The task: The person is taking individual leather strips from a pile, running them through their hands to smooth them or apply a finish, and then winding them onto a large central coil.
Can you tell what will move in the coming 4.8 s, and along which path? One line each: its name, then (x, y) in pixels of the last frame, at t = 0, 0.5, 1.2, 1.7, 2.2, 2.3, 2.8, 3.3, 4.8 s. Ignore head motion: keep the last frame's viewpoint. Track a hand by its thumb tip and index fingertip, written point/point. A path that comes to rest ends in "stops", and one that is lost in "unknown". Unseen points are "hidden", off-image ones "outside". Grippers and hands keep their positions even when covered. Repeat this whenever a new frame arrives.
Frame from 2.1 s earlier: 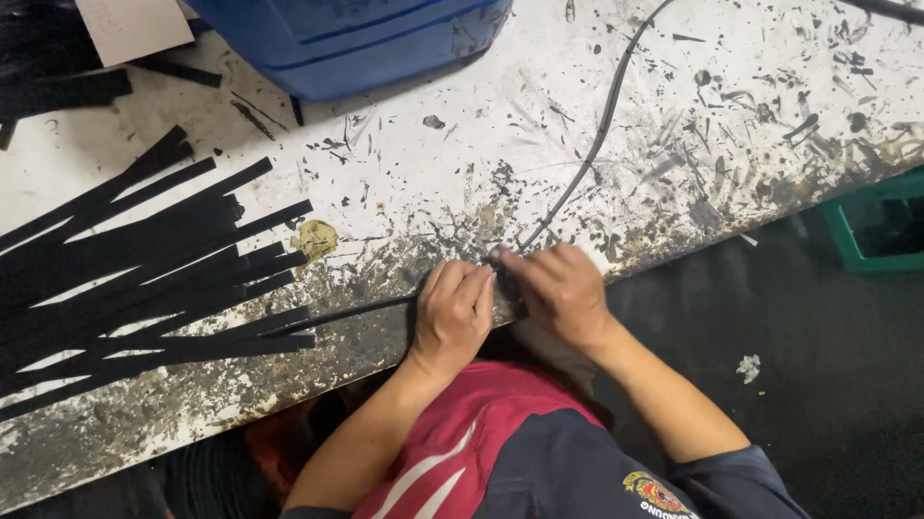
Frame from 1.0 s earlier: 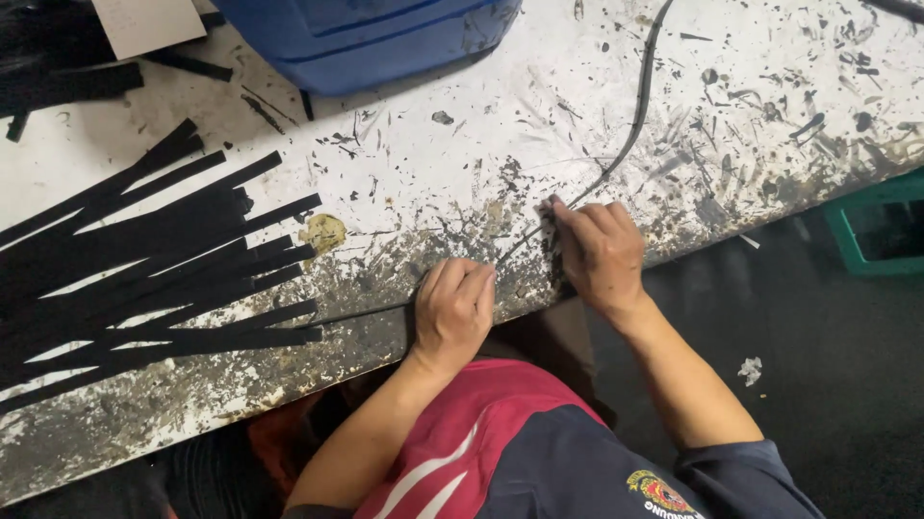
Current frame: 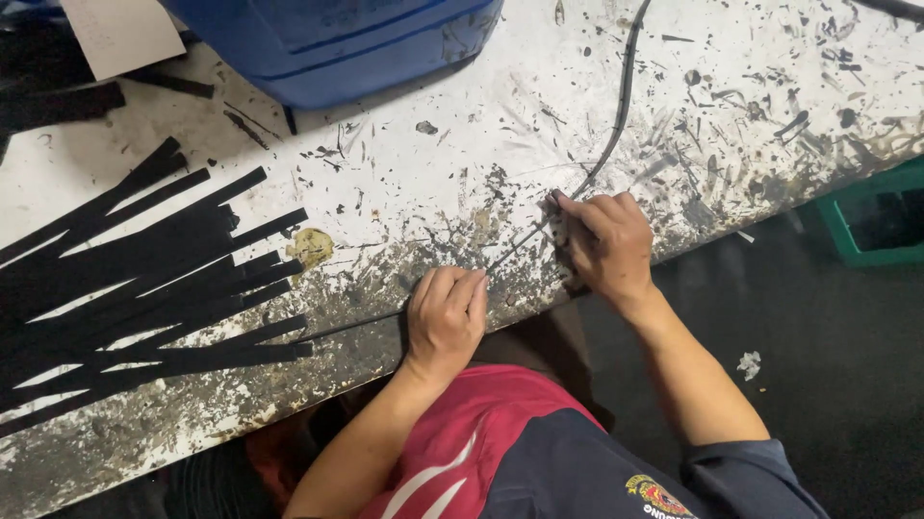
long black leather strip: (596, 170) (608, 171) (607, 165) (625, 157) (636, 150) (640, 147) (661, 149) (678, 144) (704, 153)
small brown finishing tool: (556, 198) (549, 211) (544, 214) (499, 253) (523, 227) (552, 210) (531, 231) (535, 232) (509, 245)
left hand: (482, 278)/(482, 277) (476, 285)/(476, 283) (473, 284)/(471, 283) (494, 273)/(495, 271) (485, 278)/(486, 276) (490, 276)/(491, 274) (487, 280)/(487, 280) (502, 269)/(505, 271) (484, 286)/(481, 287)
right hand: (573, 215)/(560, 204) (560, 228)/(552, 220) (553, 226)/(544, 223) (517, 271)/(504, 266) (544, 241)/(523, 231) (560, 223)/(549, 217) (540, 250)/(528, 240) (547, 247)/(533, 239) (527, 260)/(513, 252)

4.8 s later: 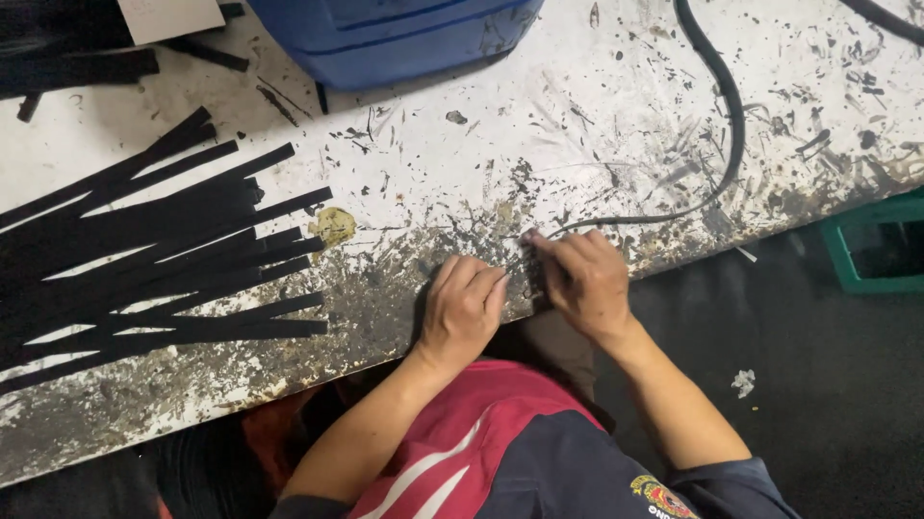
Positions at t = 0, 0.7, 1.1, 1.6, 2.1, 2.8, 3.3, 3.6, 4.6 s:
long black leather strip: (735, 156) (748, 157) (746, 166) (735, 169) (732, 169) (739, 171) (747, 169) (748, 170) (736, 157)
small brown finishing tool: (531, 236) (548, 233) (561, 226) (499, 263) (501, 266) (537, 240) (631, 209) (608, 206) (644, 203)
left hand: (504, 275)/(500, 275) (484, 265)/(482, 256) (496, 277)/(489, 277) (486, 276)/(486, 276) (485, 278)/(485, 276) (499, 275)/(494, 274) (492, 283)/(487, 284) (490, 284)/(487, 284) (490, 274)/(492, 268)
right hand: (547, 253)/(535, 243) (561, 255)/(550, 238) (574, 242)/(566, 230) (511, 289)/(493, 275) (511, 293)/(491, 275) (547, 266)/(529, 246) (637, 236)/(629, 215) (603, 231)/(607, 208) (620, 209)/(642, 183)

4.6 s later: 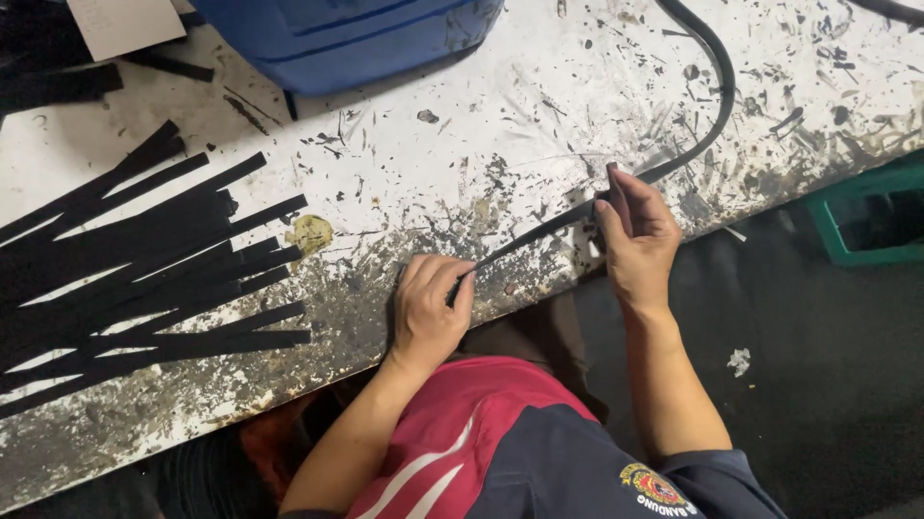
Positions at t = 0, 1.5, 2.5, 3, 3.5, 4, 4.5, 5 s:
long black leather strip: (705, 144) (676, 143) (674, 140) (713, 145) (722, 145) (703, 157) (682, 166) (681, 165)
small brown finishing tool: (618, 195) (559, 226) (565, 211) (599, 194) (573, 188) (582, 212) (475, 255) (473, 258)
left hand: (470, 275)/(472, 269) (524, 257)/(523, 237) (521, 255)/(532, 239) (499, 267)/(515, 256) (490, 270)/(490, 261) (469, 274)/(470, 269) (468, 275)/(466, 281) (465, 276)/(466, 283)
right hand: (595, 202)/(615, 175) (535, 234)/(552, 203) (548, 219)/(554, 191) (598, 205)/(593, 177) (573, 210)/(568, 183) (576, 216)/(575, 193) (490, 279)/(478, 266) (489, 280)/(472, 270)

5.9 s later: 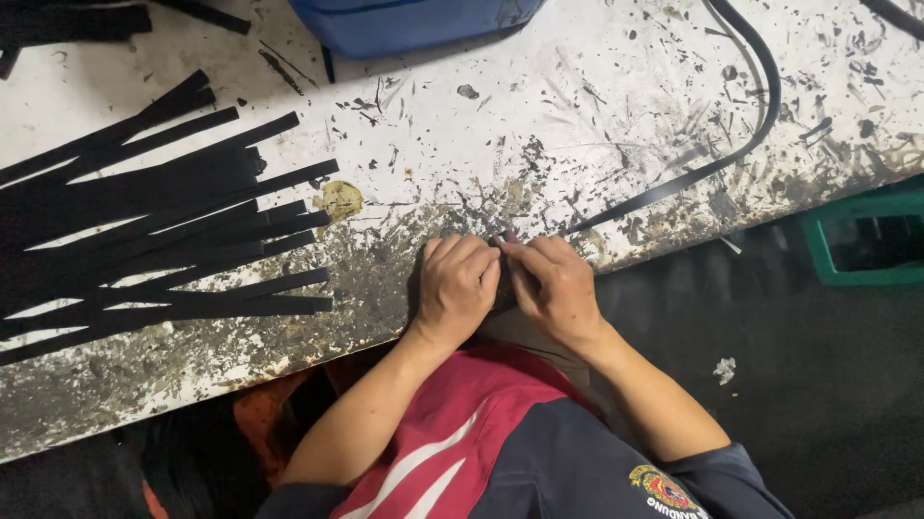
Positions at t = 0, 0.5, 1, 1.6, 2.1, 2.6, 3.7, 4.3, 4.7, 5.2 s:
long black leather strip: (735, 156) (722, 161) (720, 160) (734, 154) (729, 153) (698, 161) (713, 161) (699, 160) stops
small brown finishing tool: (510, 241) (519, 234) (519, 237) (575, 216) (584, 214) (493, 247) (519, 242) (505, 251) (502, 253) (541, 236)
left hand: (496, 254)/(497, 259) (500, 253)/(497, 258) (501, 254)/(500, 256) (500, 259)/(499, 262) (493, 261)/(494, 261) (481, 266)/(480, 269) (491, 263)/(488, 267) (492, 268)/(492, 268) (486, 272)/(485, 272) (495, 272)/(491, 271)
right hand: (514, 261)/(502, 252) (527, 255)/(512, 243) (530, 259)/(516, 243) (580, 231)/(570, 219) (581, 221)/(571, 203) (504, 263)/(497, 254) (536, 259)/(525, 249) (515, 268)/(506, 261) (517, 270)/(509, 262) (552, 256)/(544, 241)

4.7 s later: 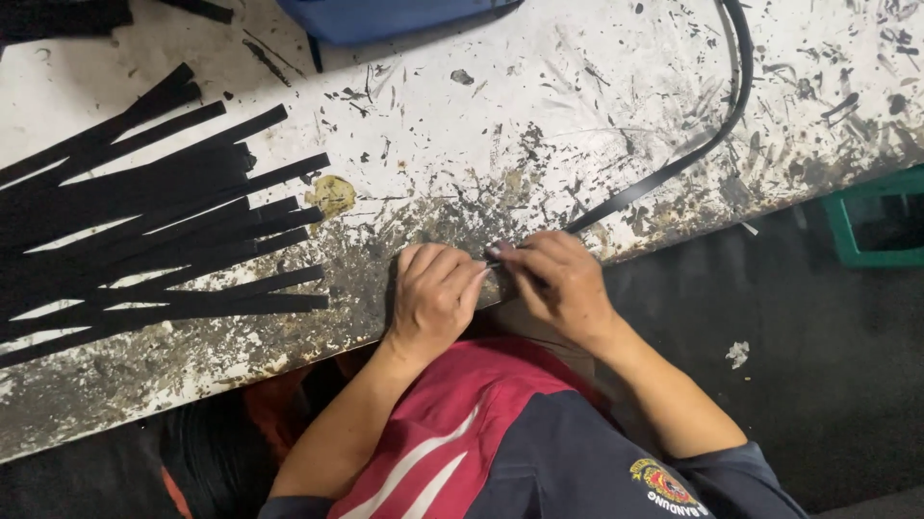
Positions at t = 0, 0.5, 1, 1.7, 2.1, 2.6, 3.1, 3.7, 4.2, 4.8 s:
long black leather strip: (700, 151) (702, 152) (692, 152) (681, 146) (678, 147) (680, 148) (663, 152) (654, 156) (650, 166) (639, 166)
small brown finishing tool: (500, 249) (540, 231) (545, 235) (546, 229) (548, 223) (544, 228) (512, 246) (506, 248) (551, 230) (509, 247)
right hand: (514, 267)/(506, 258) (551, 251)/(543, 237) (551, 254)/(545, 244) (555, 245)/(547, 232) (559, 243)/(549, 230) (550, 250)/(541, 239) (524, 264)/(513, 252) (523, 266)/(510, 255) (562, 248)/(554, 236) (522, 270)/(513, 259)

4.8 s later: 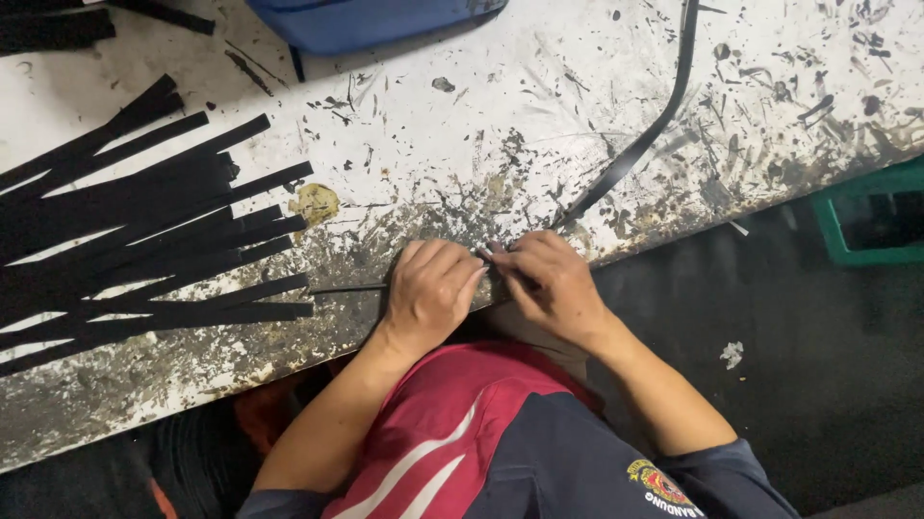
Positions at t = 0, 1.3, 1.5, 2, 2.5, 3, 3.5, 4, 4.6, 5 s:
long black leather strip: (618, 169) (606, 171) (585, 174) (577, 176) (579, 183) (585, 195) (572, 197) (551, 197) stops
small brown finishing tool: (492, 251) (527, 219) (492, 234) (491, 226) (503, 223) (510, 224) (498, 224) (476, 231) (489, 221) (488, 221)
left hand: (482, 266)/(479, 269) (464, 263)/(461, 265) (474, 258)/(471, 259) (470, 256)/(468, 256) (453, 273)/(451, 271) (431, 284)/(431, 282) (449, 271)/(445, 272) (456, 264)/(452, 264) (470, 254)/(466, 254) (436, 272)/(435, 272)
right hand: (506, 274)/(496, 263) (540, 238)/(530, 226) (504, 254)/(491, 243) (505, 248)/(494, 238) (520, 240)/(505, 229) (525, 242)/(515, 230) (515, 244)/(504, 232) (488, 250)/(476, 242) (500, 240)/(491, 231) (502, 240)/(488, 230)

